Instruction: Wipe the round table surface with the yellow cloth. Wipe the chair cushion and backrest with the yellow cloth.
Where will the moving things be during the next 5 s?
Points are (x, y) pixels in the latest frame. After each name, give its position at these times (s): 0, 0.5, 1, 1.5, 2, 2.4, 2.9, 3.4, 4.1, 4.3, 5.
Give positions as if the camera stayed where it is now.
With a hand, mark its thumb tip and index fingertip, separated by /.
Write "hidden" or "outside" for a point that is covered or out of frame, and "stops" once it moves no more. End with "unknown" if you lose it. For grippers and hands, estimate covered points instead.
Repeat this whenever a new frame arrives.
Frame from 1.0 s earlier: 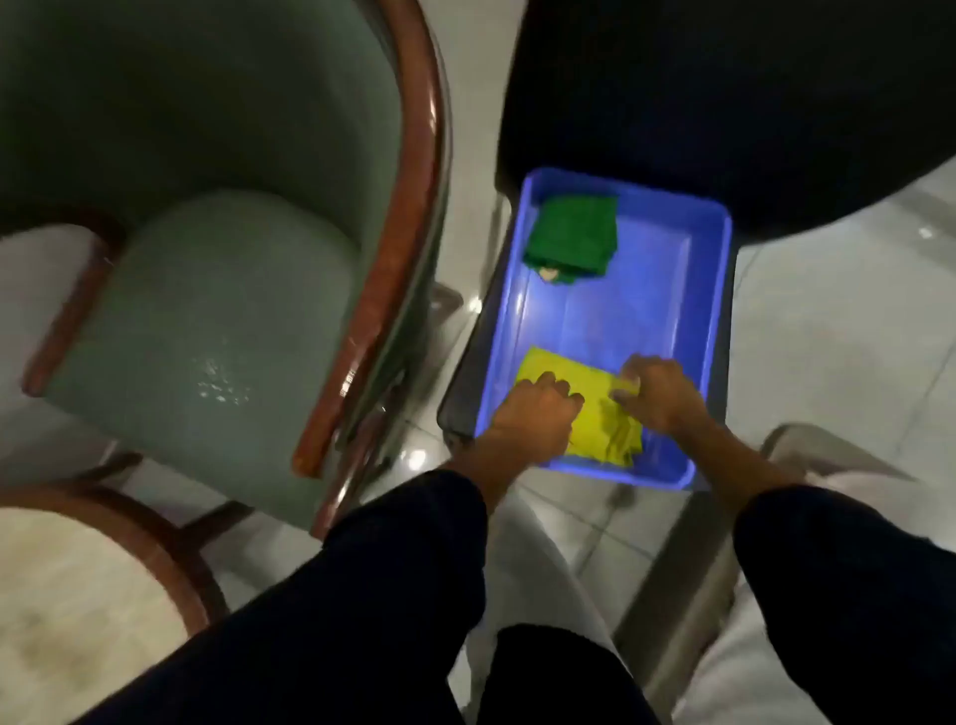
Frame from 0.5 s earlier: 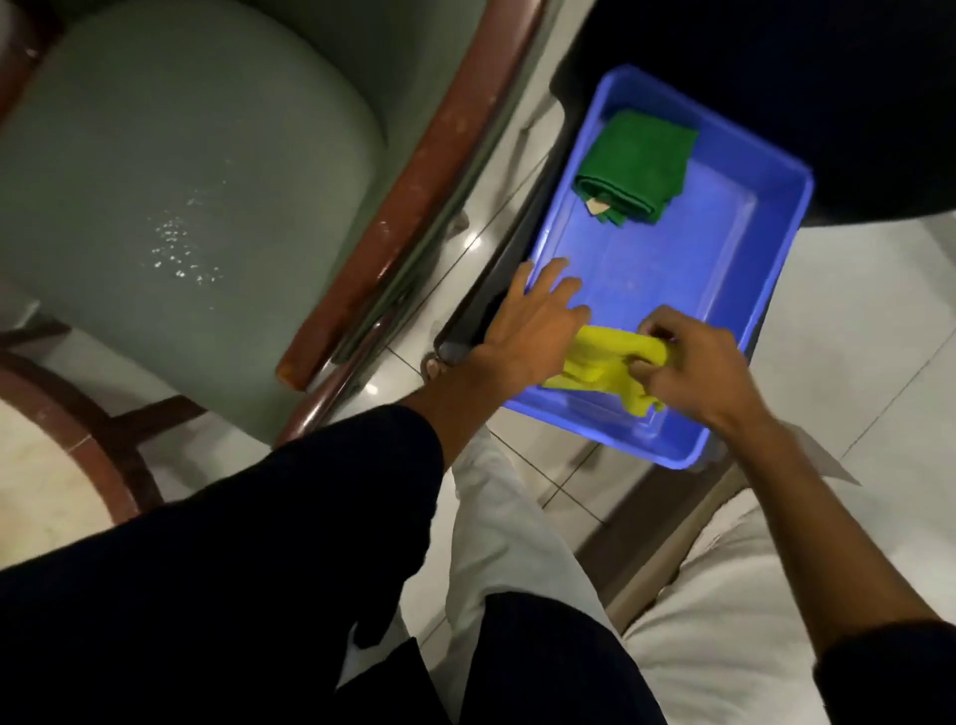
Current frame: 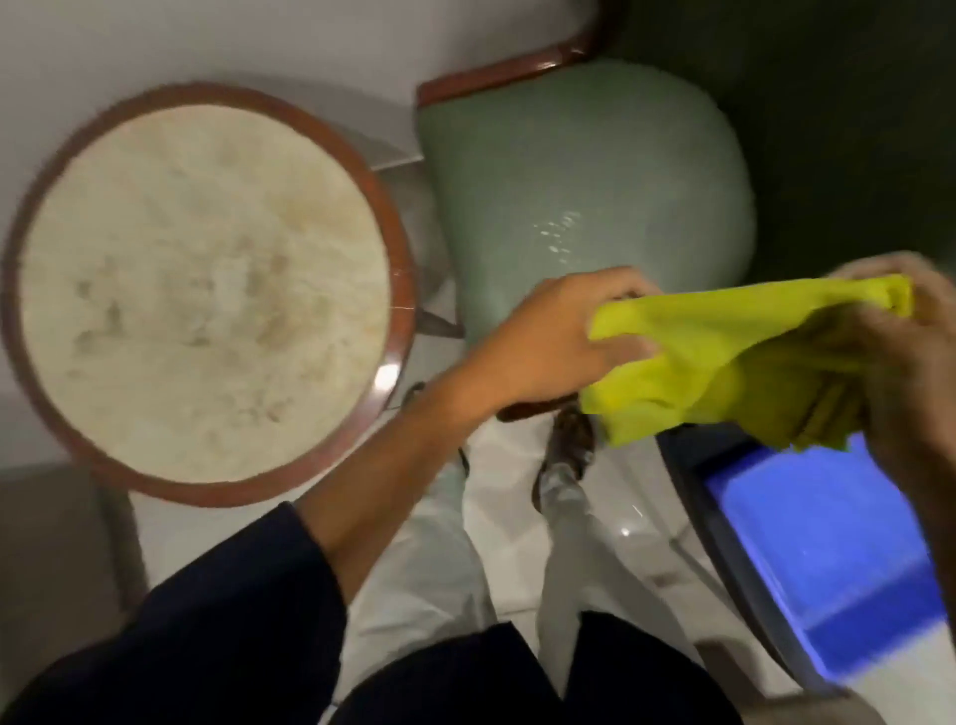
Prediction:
yellow cloth: (739, 359) (356, 319) (307, 148) (363, 264) (385, 292) (406, 224) (659, 208) (590, 202) (631, 114) (495, 119) (629, 330)
left hand: (652, 343)/(654, 309) (262, 267)/(254, 229) (250, 271)/(222, 244) (227, 266)/(192, 249) (238, 261)/(215, 246) (325, 265)/(294, 240) (457, 210)/(452, 179) (455, 208)/(449, 178) (458, 214)/(450, 184) (449, 202)/(431, 154) (472, 243)/(479, 210)
right hand: (831, 298)/(826, 270) (364, 309)/(404, 270) (270, 141)/(307, 107) (326, 286)/(338, 240) (352, 306)/(379, 267) (405, 202)/(435, 175) (633, 207)/(681, 170) (553, 204)/(592, 176) (590, 106)/(625, 85) (460, 136)/(469, 108) (605, 327)/(639, 323)

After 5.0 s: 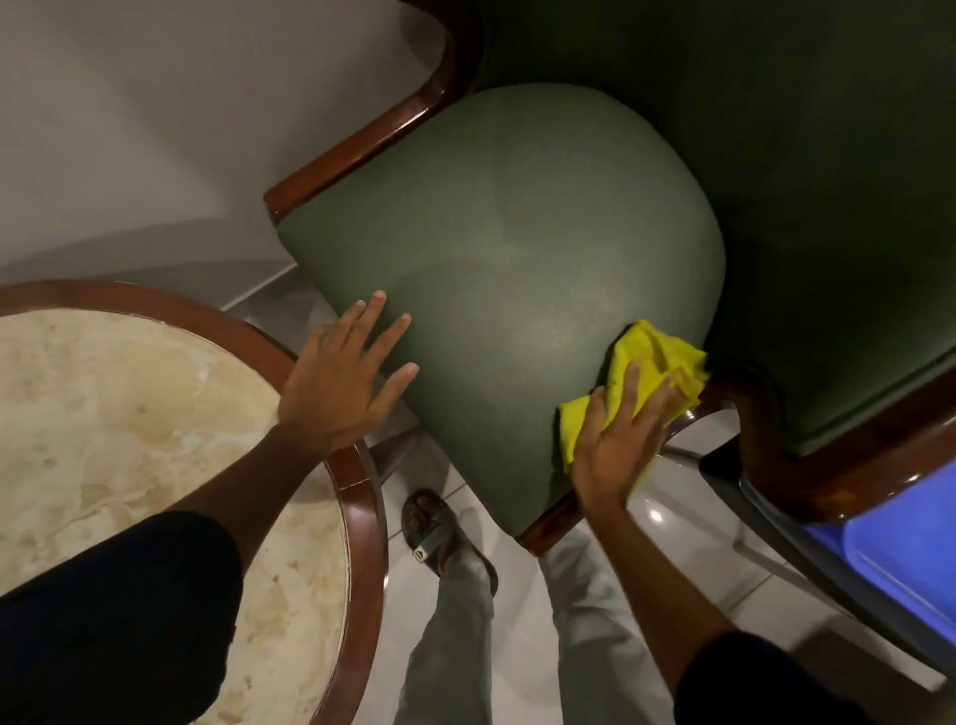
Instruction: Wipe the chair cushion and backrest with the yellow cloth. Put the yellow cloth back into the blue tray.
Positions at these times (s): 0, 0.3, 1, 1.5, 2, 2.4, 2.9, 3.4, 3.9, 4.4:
yellow cloth: (636, 386) (439, 421) (548, 426) (729, 243) outside outside outside outside outside outside
left hand: (409, 364)/(398, 316) (400, 345)/(402, 315) (548, 452)/(498, 340) (640, 258)/(601, 173) outside outside outside outside outside outside
right hand: (607, 394)/(642, 372) (425, 482)/(395, 436) (531, 482)/(584, 464) (819, 309)/(947, 219) outside outside outside outside outside outside

